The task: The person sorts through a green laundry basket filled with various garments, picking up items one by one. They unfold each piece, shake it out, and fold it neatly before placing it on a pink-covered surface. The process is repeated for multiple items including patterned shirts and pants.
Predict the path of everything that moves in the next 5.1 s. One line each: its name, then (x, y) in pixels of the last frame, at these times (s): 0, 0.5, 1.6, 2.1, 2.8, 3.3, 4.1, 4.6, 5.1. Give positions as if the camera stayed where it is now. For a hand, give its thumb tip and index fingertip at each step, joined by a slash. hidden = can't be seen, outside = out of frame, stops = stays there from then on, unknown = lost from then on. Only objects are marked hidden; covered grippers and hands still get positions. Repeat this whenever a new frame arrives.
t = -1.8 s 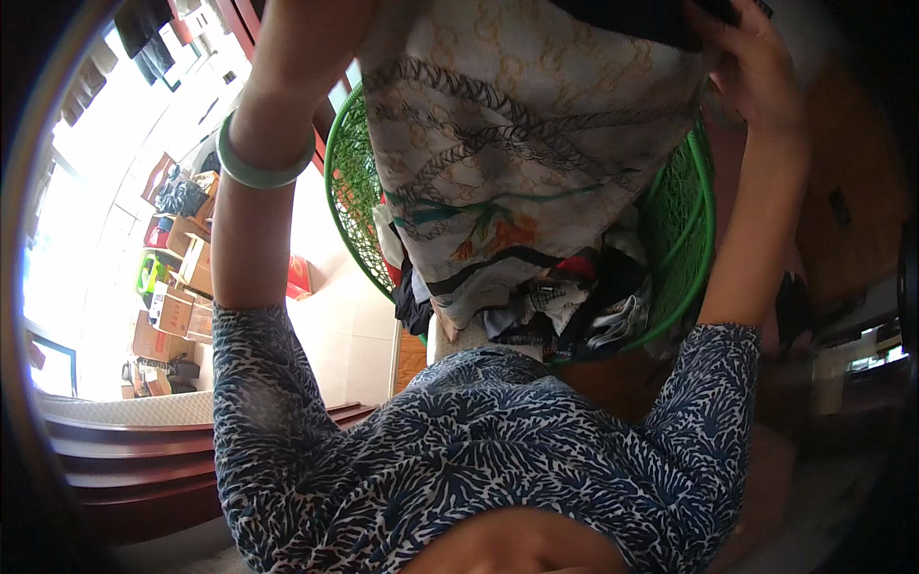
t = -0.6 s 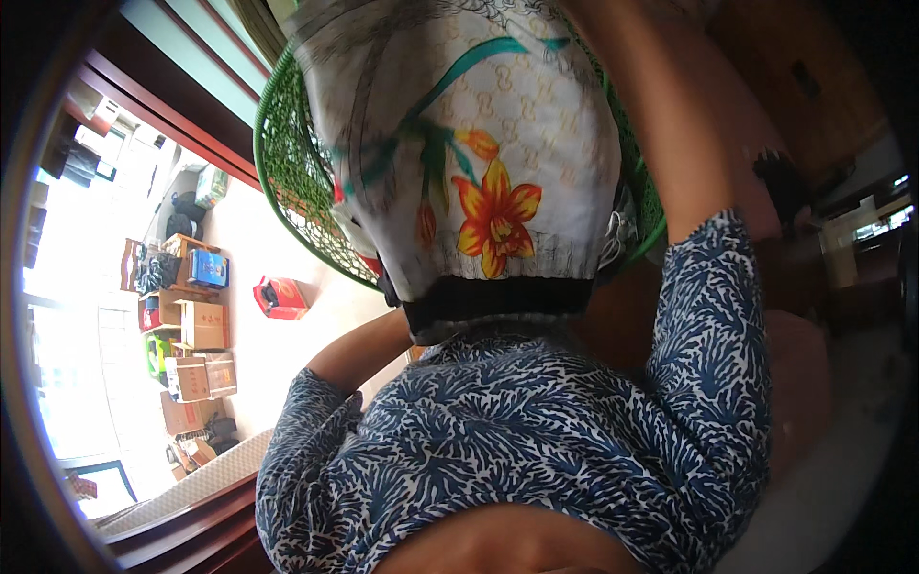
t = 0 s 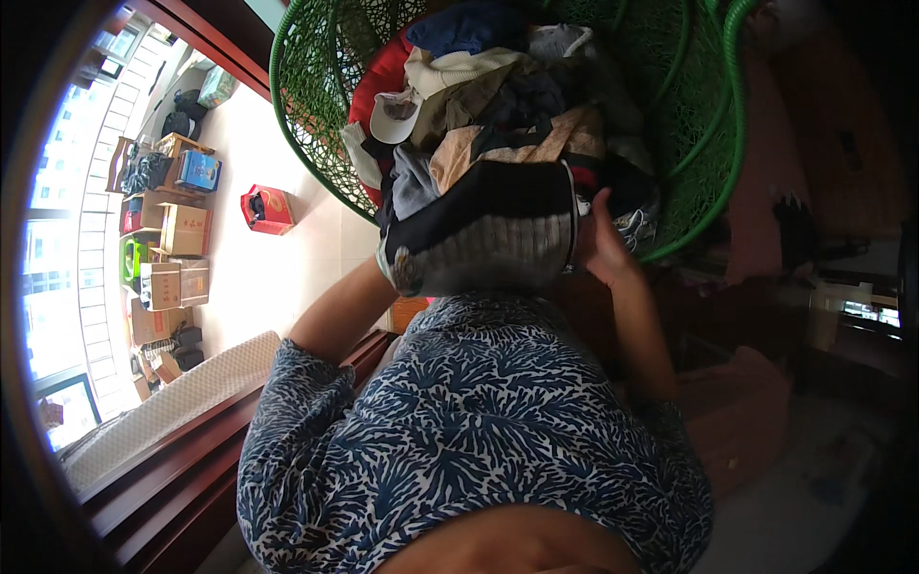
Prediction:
white floral scarf with black border: (481, 230) (484, 186) (512, 108) (575, 141) (548, 246) (584, 219) (615, 477) (636, 505) (564, 500)
left hand: (474, 225)/(501, 203) (421, 179)/(449, 179) (444, 51)/(435, 40) (496, 22)/(513, 6) (517, 223)/(530, 209) (532, 198)/(555, 191) (652, 423)/(729, 437) (679, 478)/(677, 484) (582, 456)/(568, 473)
right hand: (600, 192)/(543, 214) (547, 137)/(544, 142) (581, 79)/(587, 67) (647, 104)/(615, 91) (600, 221)/(571, 213) (601, 265)/(615, 245) (642, 497)/(684, 496) (627, 556)/(638, 552) (500, 500)/(516, 506)

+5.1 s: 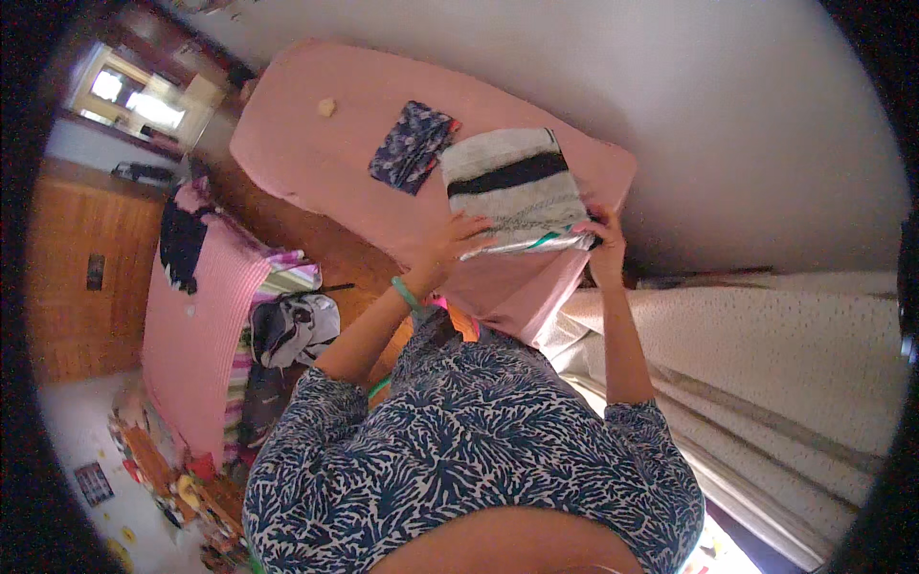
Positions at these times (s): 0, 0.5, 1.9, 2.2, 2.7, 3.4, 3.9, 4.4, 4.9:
white floral scarf with black border: (517, 189) (517, 200) (471, 182) (478, 186) (437, 158) (413, 206) (426, 123) (445, 115) (415, 106)
left hand: (467, 244)/(494, 236) (461, 238)/(479, 224) (464, 179)/(467, 167) (469, 182)/(468, 165) (430, 153)/(439, 149) (430, 208)/(452, 216) (415, 140)/(412, 126) (457, 149)/(455, 110) (451, 89)/(459, 58)
right hand: (589, 233)/(577, 218) (583, 240)/(572, 220) (477, 195)/(502, 181) (489, 188)/(514, 182) (451, 163)/(467, 147) (405, 170)/(428, 153) (449, 102)/(475, 91) (497, 251)/(505, 245) (459, 369)/(460, 374)

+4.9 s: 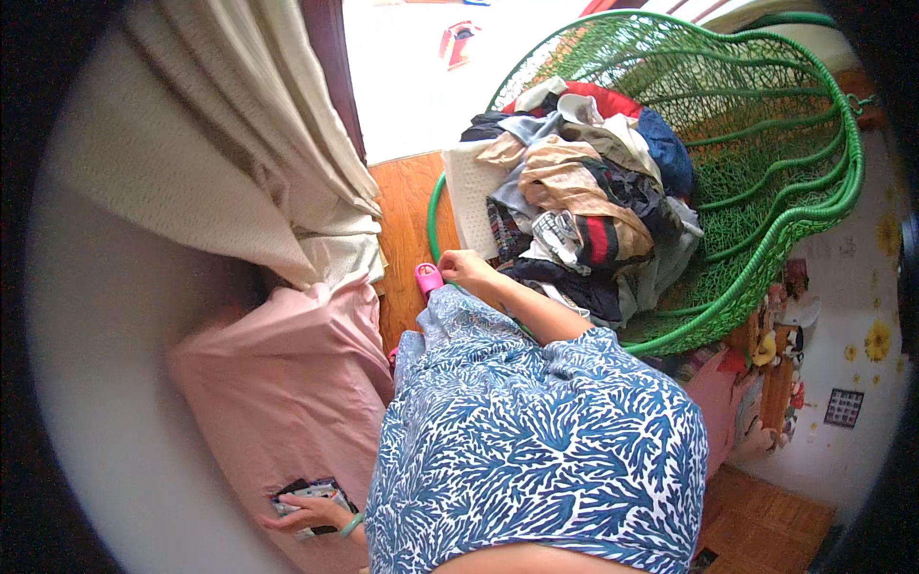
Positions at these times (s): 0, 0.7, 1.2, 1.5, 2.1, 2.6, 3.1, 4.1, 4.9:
beige scarf with red and green stripes: (582, 201) (606, 162) (604, 146) (562, 88) (540, 86) (662, 92) (603, 64) (592, 113) (625, 83)
left hand: (277, 500)/(260, 515) (381, 290)/(386, 280) (418, 199)/(421, 179) (490, 162)/(510, 144) (465, 75)/(483, 69) (635, 28)/(663, 21) (629, 175)/(656, 164) outside outside
right hand: (439, 273)/(443, 268) (588, 162)/(599, 146) (564, 158)/(565, 160) (494, 126)/(503, 125) (597, 177)/(583, 162) (804, 224)/(815, 201) (641, 170)/(650, 157) (660, 492)/(688, 476) (685, 521)/(684, 514)

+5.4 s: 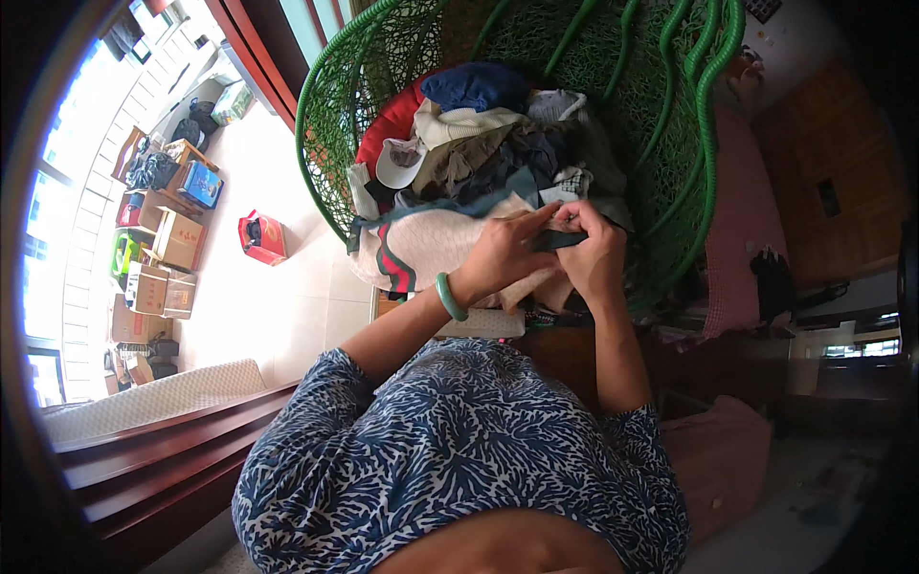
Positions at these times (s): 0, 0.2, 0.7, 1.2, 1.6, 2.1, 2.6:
beige scarf with red and green stripes: (452, 251) (454, 275) (499, 294) (502, 293) (492, 289) (481, 285) (459, 289)
left hand: (556, 257)/(558, 208) (498, 264)/(524, 248) (405, 284)/(424, 264) (369, 280)/(383, 256) (324, 264)/(337, 240) (376, 264)/(394, 257) (468, 272)/(446, 255)
right hand: (558, 233)/(563, 215) (561, 260)/(561, 243) (636, 290)/(631, 278) (660, 286)/(662, 272) (660, 289)/(662, 283) (654, 307)/(653, 315) (495, 291)/(488, 287)

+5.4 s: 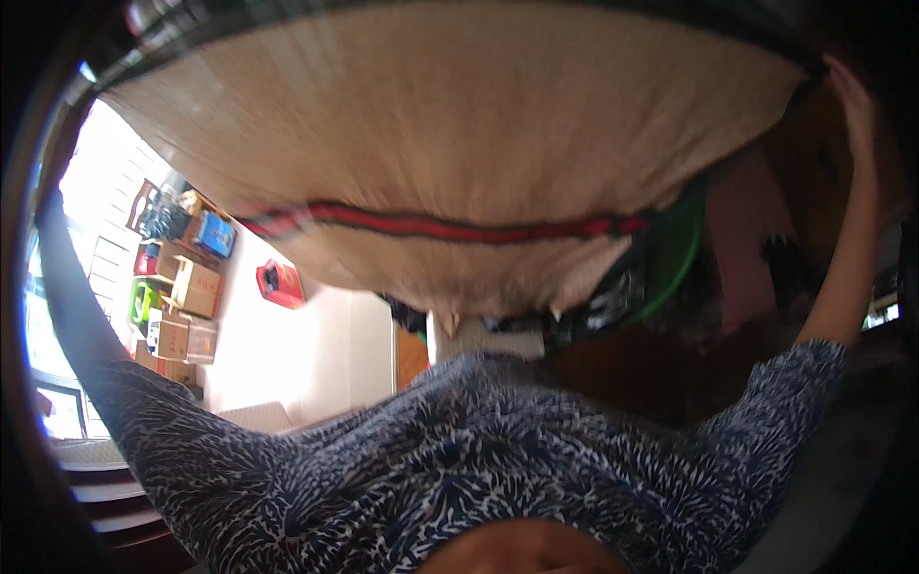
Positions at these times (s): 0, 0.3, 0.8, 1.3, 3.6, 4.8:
beige scarf with red and green stripes: (459, 158) (399, 196) (459, 191) (486, 222) (422, 60) (460, 35)
left hand: (111, 114)/(112, 106) (105, 167)/(113, 148) outside (507, 46)/(505, 28) unknown

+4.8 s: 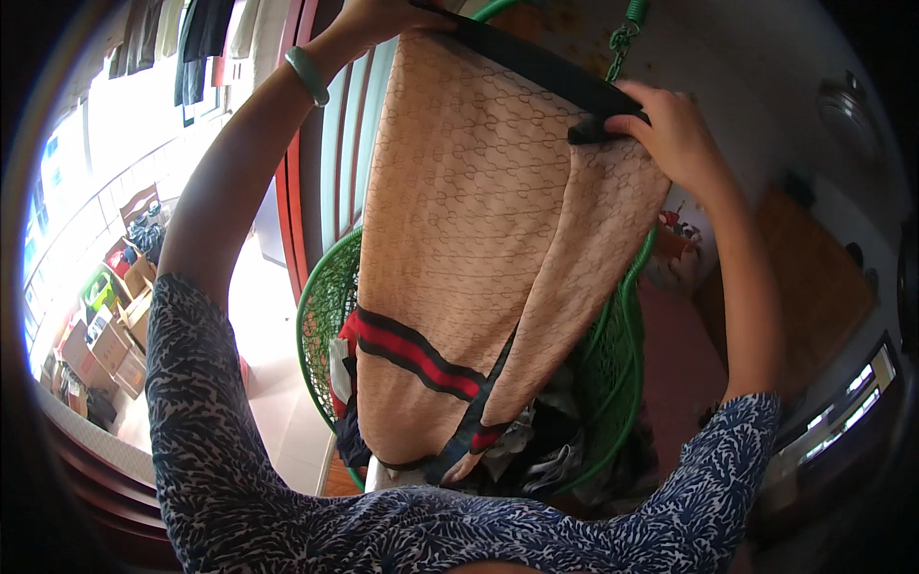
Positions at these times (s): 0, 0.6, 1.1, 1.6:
beige scarf with red and green stripes: (481, 244) (484, 272) (477, 271) (471, 271)
left hand: (442, 24)/(433, 15) outside unknown
right hand: (611, 110)/(615, 89) (625, 35)/(658, 68) unknown

